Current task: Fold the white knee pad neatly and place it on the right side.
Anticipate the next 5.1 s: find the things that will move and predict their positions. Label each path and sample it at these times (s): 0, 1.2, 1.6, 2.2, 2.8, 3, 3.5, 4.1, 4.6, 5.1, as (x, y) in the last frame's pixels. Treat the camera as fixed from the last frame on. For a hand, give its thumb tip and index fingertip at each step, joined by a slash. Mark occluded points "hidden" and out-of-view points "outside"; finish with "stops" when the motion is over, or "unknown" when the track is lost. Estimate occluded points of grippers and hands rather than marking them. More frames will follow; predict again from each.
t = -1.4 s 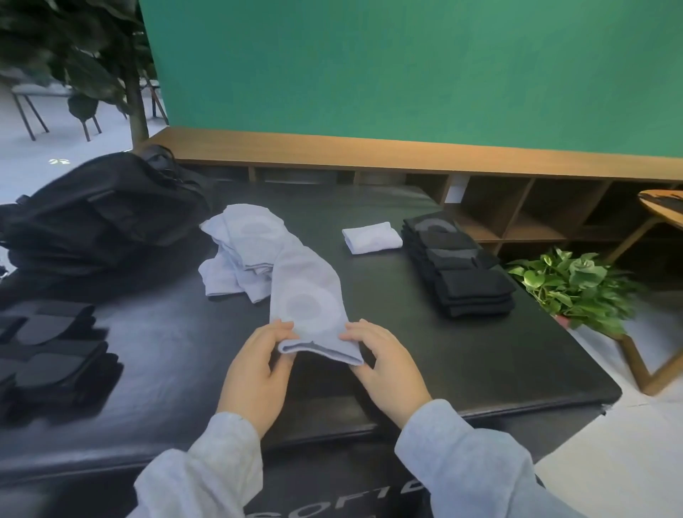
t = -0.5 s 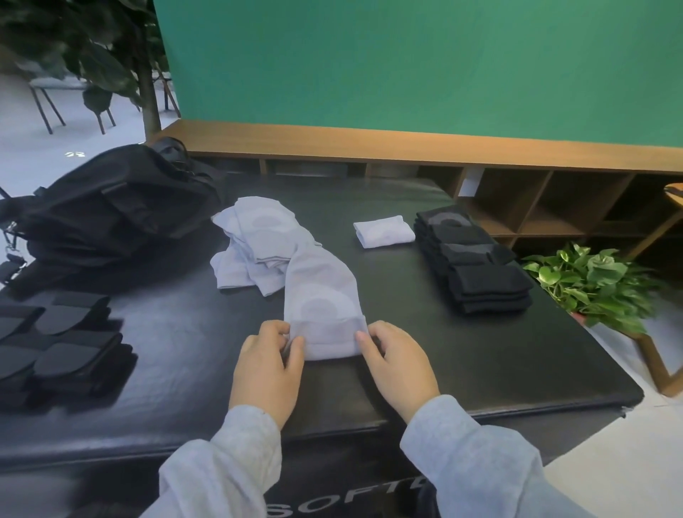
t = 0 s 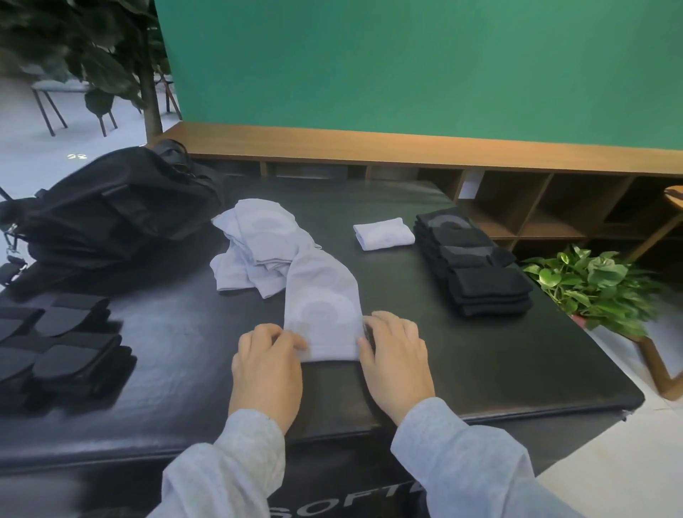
white knee pad: (322, 308) (358, 332) (354, 333) (343, 341) (345, 343) (344, 344) (339, 337) (333, 333) (329, 331) (327, 332)
left hand: (284, 353)/(298, 344) (296, 358)/(307, 346) (318, 363)/(324, 355) (350, 403)/(342, 379) (333, 403)/(343, 362) (332, 405)/(342, 361) (328, 378)/(314, 393) (301, 353)/(304, 349) (325, 364)/(324, 360) (327, 367)/(322, 360)
right hand: (360, 332)/(362, 316) (354, 345)/(363, 368) (380, 332)/(372, 340) (403, 356)/(385, 353) (410, 384)/(373, 371) (394, 382)/(372, 370) (383, 359)/(377, 364) (371, 330)/(379, 338) (345, 303)/(335, 296) (345, 303)/(342, 306)

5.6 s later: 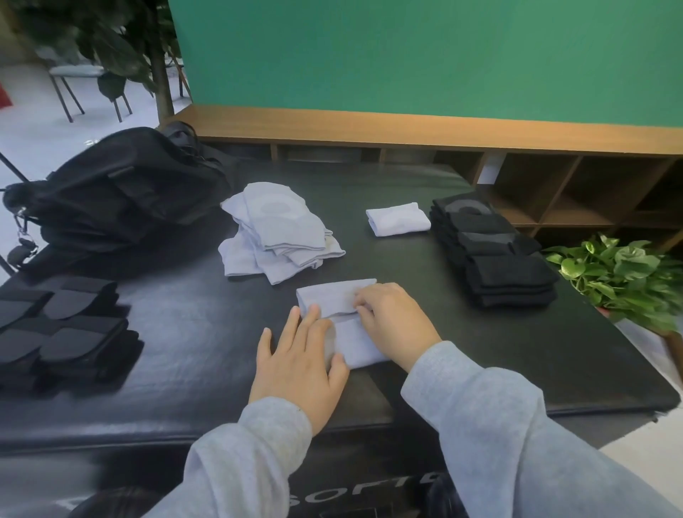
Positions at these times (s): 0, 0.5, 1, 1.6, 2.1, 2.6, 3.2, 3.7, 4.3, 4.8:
white knee pad: (341, 320) (345, 324) (345, 323) (347, 317) (346, 313) (345, 314) (347, 325) (341, 321) (347, 312) (403, 274)
left hand: (334, 342)/(328, 314) (334, 343)/(329, 316) (322, 328)/(328, 331) (351, 373)/(345, 337) (327, 337)/(333, 336) (329, 330)/(328, 335) (310, 316)/(311, 327) (313, 311)/(307, 313) (308, 315)/(312, 303) (314, 319)/(317, 296)
right hand: (362, 304)/(358, 303) (386, 334)/(382, 327) (357, 366)/(341, 353) (390, 345)/(374, 333) (375, 351)/(374, 336) (370, 347)/(379, 342) (363, 318)/(380, 284) (368, 297)/(377, 303) (337, 335)/(328, 328) (386, 294)/(389, 277)

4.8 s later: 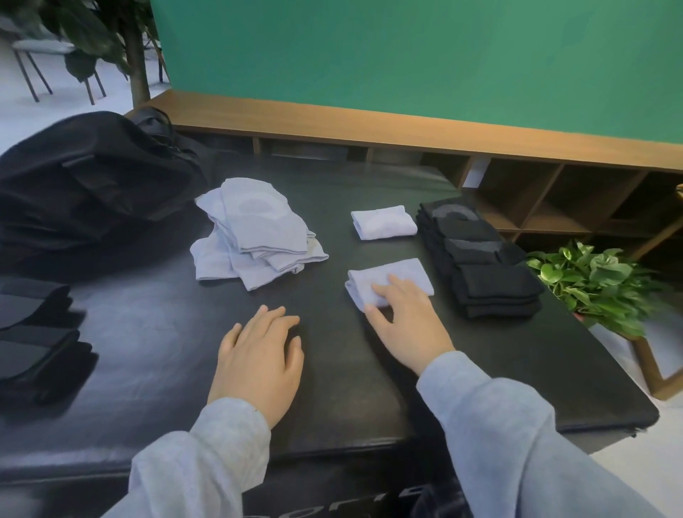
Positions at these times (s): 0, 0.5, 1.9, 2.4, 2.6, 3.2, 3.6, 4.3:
white knee pad: (388, 282) (388, 249) (387, 238) stops
white knee pad: (261, 216) (261, 216) (261, 216) (263, 210) (264, 210) (289, 268) (292, 277) (299, 278)
left hand: (292, 330)/(297, 304) (298, 335)/(301, 313) (278, 279)/(262, 240) (277, 274)/(271, 239) (277, 266)/(273, 235) (287, 340)/(296, 328) (295, 352)/(299, 351) (284, 325)/(281, 319)
right hand: (370, 302)/(373, 284) (368, 271)/(375, 248) (343, 303)/(355, 266) (341, 303)/(348, 272) (341, 303)/(348, 272) (311, 344)/(307, 297) (311, 364)/(311, 315) (339, 322)/(337, 326)

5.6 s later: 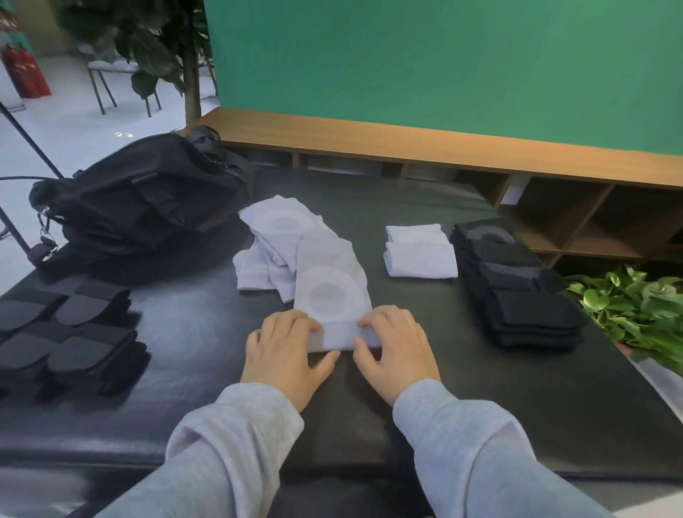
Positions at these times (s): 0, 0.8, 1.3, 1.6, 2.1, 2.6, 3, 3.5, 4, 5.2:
white knee pad: (331, 293) (330, 290) (336, 308) (336, 307) (336, 303) (339, 307) (339, 316) (342, 336) (342, 333) (348, 334)
left hand: (336, 345)/(320, 321) (297, 328)/(307, 314) (298, 322)/(298, 310) (284, 340)/(300, 326) (328, 342)/(313, 314) (296, 338)/(306, 315) (302, 322)/(293, 309) (305, 320)/(293, 310) (307, 336)/(303, 322) (301, 319)/(305, 307)
right hand: (356, 338)/(357, 325) (365, 330)/(360, 323) (369, 327)/(378, 342) (369, 324)/(379, 329) (354, 339)/(356, 326) (352, 342)/(356, 330) (360, 345)/(359, 332) (369, 333)/(375, 324) (382, 335)/(380, 328) (377, 324)/(390, 306)

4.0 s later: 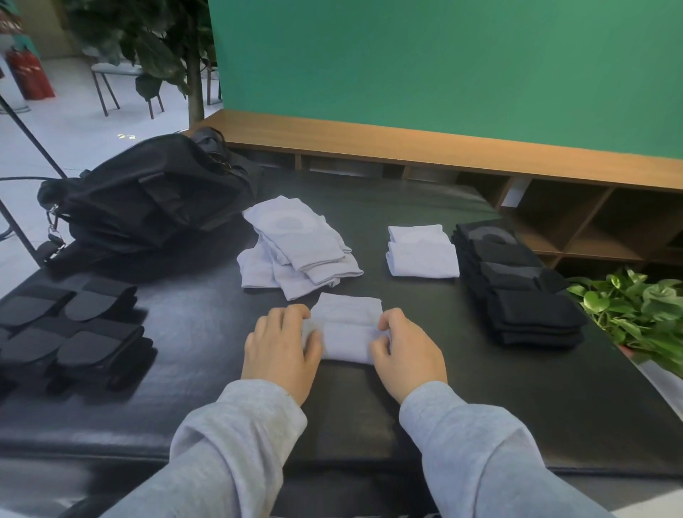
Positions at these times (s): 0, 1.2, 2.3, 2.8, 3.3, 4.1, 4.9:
white knee pad: (346, 330) (352, 331) (355, 323) (426, 294) (435, 291) stops
left hand: (311, 333)/(307, 320) (305, 316)/(308, 305) (336, 345)/(332, 295) (338, 345)/(334, 298) (341, 346)/(333, 297) (342, 341)/(331, 296) (322, 277)/(309, 240)
right hand: (385, 333)/(383, 326) (380, 322)/(392, 305) (347, 351)/(348, 306) (417, 312)/(431, 282) (419, 314)/(419, 292) (395, 326)/(398, 295) (384, 325)/(387, 293)

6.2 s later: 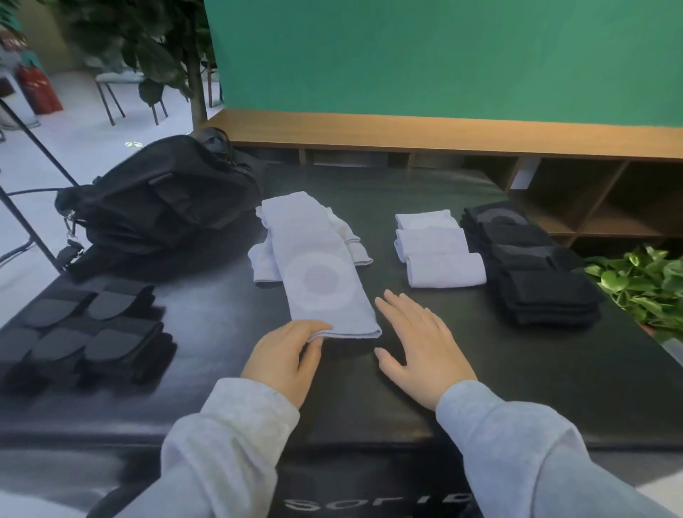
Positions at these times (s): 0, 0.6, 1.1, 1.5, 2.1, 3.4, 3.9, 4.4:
white knee pad: (322, 276) (321, 294) (322, 297) (323, 296) (322, 294) (349, 327) (358, 352) (361, 381)
left hand: (317, 338)/(329, 328) (310, 334)/(310, 317) (297, 316)/(297, 303) (287, 344)/(311, 319) (312, 330)/(315, 321) (320, 336)/(307, 337) (336, 364)/(333, 359) (343, 439)/(344, 411)
right hand: (375, 342)/(375, 290) (370, 333)/(376, 348) (366, 317)/(383, 337) (375, 315)/(377, 301) (361, 321)/(359, 298) (346, 353)/(358, 376) (383, 379)/(384, 357) (365, 441)/(362, 387)

